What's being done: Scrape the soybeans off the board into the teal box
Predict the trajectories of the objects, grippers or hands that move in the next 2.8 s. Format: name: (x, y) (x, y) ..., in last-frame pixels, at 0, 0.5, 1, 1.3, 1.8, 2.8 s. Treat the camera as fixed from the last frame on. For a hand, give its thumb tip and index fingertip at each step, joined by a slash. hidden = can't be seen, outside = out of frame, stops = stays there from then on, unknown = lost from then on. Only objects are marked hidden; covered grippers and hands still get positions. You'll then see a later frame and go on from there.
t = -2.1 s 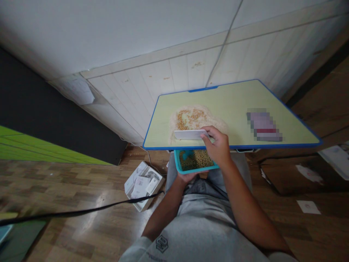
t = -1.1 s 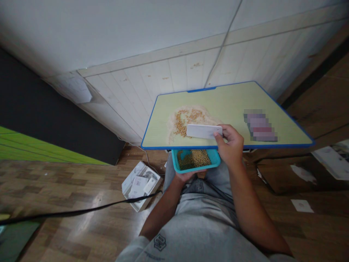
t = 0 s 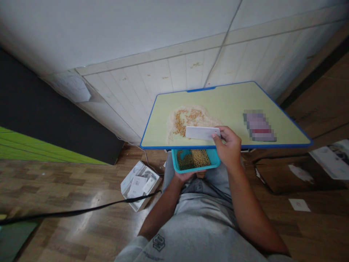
white rectangular scraper: (203, 133) (201, 134) (201, 135) (200, 135) (196, 138) (204, 130)
right hand: (211, 135)/(211, 132) (210, 136)/(209, 133) (208, 135)/(209, 134) (208, 134)/(208, 135) (203, 137)/(205, 137) (212, 132)/(213, 130)

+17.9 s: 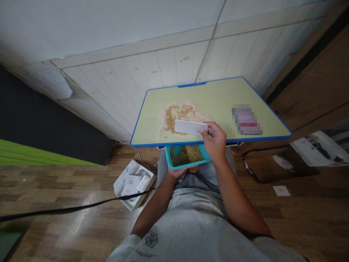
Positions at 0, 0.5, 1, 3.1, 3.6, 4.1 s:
white rectangular scraper: (191, 127) (189, 127) (176, 130) (190, 127) (185, 130) (184, 131)
right hand: (199, 130)/(199, 127) (197, 130)/(197, 128) (184, 131)/(183, 129) (197, 130)/(198, 128) (193, 132)/(192, 130) (192, 132)/(192, 131)

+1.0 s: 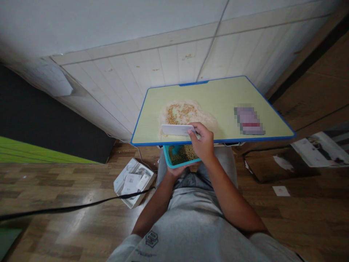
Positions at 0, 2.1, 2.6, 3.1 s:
white rectangular scraper: (178, 130) (193, 127) (187, 130) (187, 131)
right hand: (186, 131)/(185, 129) (200, 130)/(201, 127) (195, 131)/(195, 129) (195, 132)/(194, 131)

